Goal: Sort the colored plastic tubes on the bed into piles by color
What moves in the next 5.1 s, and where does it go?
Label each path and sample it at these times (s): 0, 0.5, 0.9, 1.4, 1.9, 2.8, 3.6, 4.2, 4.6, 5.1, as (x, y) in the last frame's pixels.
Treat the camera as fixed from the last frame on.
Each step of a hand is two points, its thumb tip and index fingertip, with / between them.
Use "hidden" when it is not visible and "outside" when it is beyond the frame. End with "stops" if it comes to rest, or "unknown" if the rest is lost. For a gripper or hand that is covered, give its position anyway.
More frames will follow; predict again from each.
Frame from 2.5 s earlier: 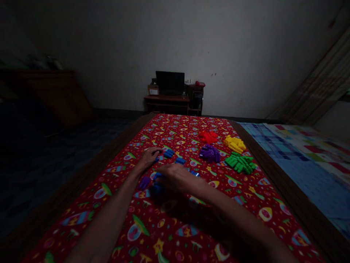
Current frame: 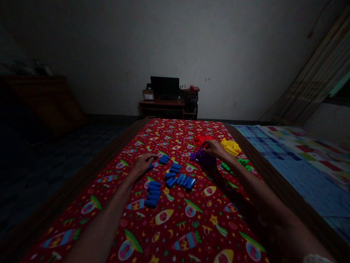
blue plastic tube block: (187, 182) (187, 182) (187, 182) (186, 184) (184, 186) hidden (234, 190) stops
blue plastic tube block: (176, 168) (176, 168) (176, 168) (176, 168) (176, 168) (176, 168) (176, 168) (176, 171) (221, 172) (230, 182)
blue plastic tube block: (171, 180) (171, 180) (171, 180) (170, 180) (172, 188) stops
left hand: (154, 159)/(159, 158) (154, 159)/(159, 158) (154, 158)/(158, 158) (166, 160)/(171, 159) (160, 172)/(164, 166) (154, 176)/(161, 168) (154, 175)/(160, 171) stops

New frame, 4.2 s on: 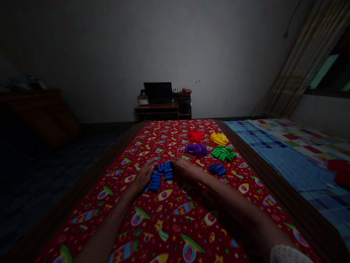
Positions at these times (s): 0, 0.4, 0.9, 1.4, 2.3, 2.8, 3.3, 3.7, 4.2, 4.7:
blue plastic tube block: (173, 164) (210, 159) (215, 163) (215, 163) (215, 163) hidden hidden hidden hidden hidden
blue plastic tube block: (168, 175) (168, 175) (168, 175) (197, 172) (208, 171) (214, 170) hidden hidden hidden hidden
blue plastic tube block: (167, 166) (167, 166) (167, 166) (167, 166) (167, 166) (177, 165) (188, 164) (214, 166) hidden hidden
blue plastic tube block: (160, 168) (160, 168) (160, 168) (160, 168) (160, 168) (160, 168) (160, 168) (160, 168) (160, 168) (182, 171)
right hand: (176, 170)/(172, 165) (209, 165)/(205, 162) (187, 173)/(184, 173) (201, 176)/(193, 167) (201, 183)/(197, 182) unknown

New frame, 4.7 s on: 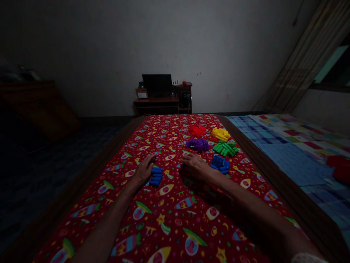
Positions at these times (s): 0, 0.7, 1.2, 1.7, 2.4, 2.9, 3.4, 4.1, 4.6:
blue plastic tube block: (183, 165) (214, 169) (214, 169) hidden hidden hidden hidden hidden hidden
bunch of blue plastic tubes: (156, 176) (156, 176) (172, 170) (203, 163) (218, 166) (219, 162) (215, 162) (216, 168) (216, 168)
left hand: (153, 163)/(157, 155) (151, 163)/(156, 155) (151, 162)/(153, 154) (151, 163)/(156, 157) (185, 174)/(187, 163) (220, 161)/(220, 155) (214, 163)/(215, 155) (124, 157)/(129, 154) (123, 160)/(122, 157)

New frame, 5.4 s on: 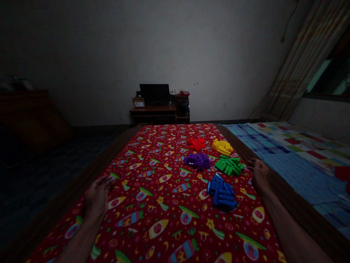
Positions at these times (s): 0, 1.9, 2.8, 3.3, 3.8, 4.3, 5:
bunch of purple plastic tubes: (197, 161) (197, 161) (197, 161) (189, 188) (184, 195) stops
bunch of red plastic tubes: (197, 144) (193, 144) (169, 165) (171, 171) (160, 170) (151, 172) (147, 172)
bunch of yellow plastic tubes: (223, 147) (205, 145) (186, 162) (186, 168) (172, 175) (165, 168) (151, 174)
bunch of green plastic tubes: (230, 165) (219, 166) (214, 169) (207, 170) (198, 171) (198, 158) (180, 166)
bunch of blue plastic tubes: (221, 192) (221, 192) (221, 192) (221, 192) (218, 195) (186, 164) hidden
left hand: (110, 183)/(106, 178) (111, 181)/(110, 177) (167, 143)/(169, 144) (182, 155)/(187, 156) (233, 233)/(235, 217) (187, 181)/(189, 174) (149, 183)/(144, 167)
right hand: (257, 160)/(250, 160) (201, 128)/(194, 135) (216, 140)/(212, 145) (198, 141)/(190, 149) (201, 142)/(193, 149) (192, 163)/(190, 157) (199, 155)/(198, 152)

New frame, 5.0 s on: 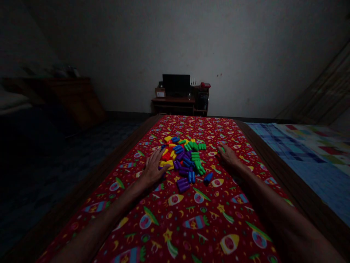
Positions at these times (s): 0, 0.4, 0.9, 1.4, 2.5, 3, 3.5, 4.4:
bunch of purple plastic tubes: (183, 167) (182, 161) (180, 154) (164, 155) (154, 166) stops
bunch of red plastic tubes: (168, 154) (164, 150) (166, 147) (168, 145) (164, 145) (168, 148) (159, 153) (159, 153)
bunch of yellow plastic tubes: (170, 157) (164, 159) (165, 149) (167, 140) (157, 147) (177, 148) (173, 148) (173, 146)
bunch of green plastic tubes: (195, 154) (193, 147) (192, 148) (183, 147) (176, 163) (178, 162) stops
left hand: (169, 163)/(165, 149) (190, 191)/(192, 167) (174, 149)/(176, 144) (148, 150)/(151, 145) (159, 127)/(165, 134) (175, 138)/(175, 140) (148, 141)/(154, 143) (182, 160)/(184, 157)
right hand: (216, 147)/(215, 144) (185, 150)/(177, 146) (207, 191)/(199, 171) (188, 142)/(186, 137) (172, 135)/(166, 139) (206, 142)/(205, 150) (253, 152)/(247, 154) (254, 156)/(249, 158)

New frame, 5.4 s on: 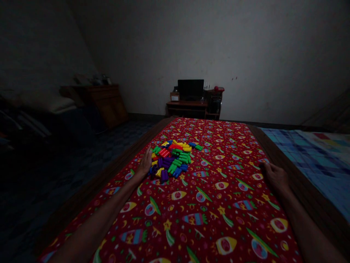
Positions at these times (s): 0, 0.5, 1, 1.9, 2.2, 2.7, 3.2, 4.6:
bunch of purple plastic tubes: (163, 165) (163, 165) (163, 165) (185, 172) (193, 174) (188, 173) stops
bunch of red plastic tubes: (166, 152) (166, 152) (166, 152) (177, 147) (181, 146) (181, 146) (202, 157) (216, 155)
bunch of yellow plastic tubes: (182, 146) (182, 146) (182, 146) (185, 143) (187, 142) (187, 142) (209, 154) (216, 148)
bunch of green plastic tubes: (181, 159) (181, 159) (181, 159) (198, 162) (206, 164) (210, 170) stops
left hand: (150, 150)/(153, 145) (139, 147)/(142, 143) (136, 148)/(144, 145) unknown

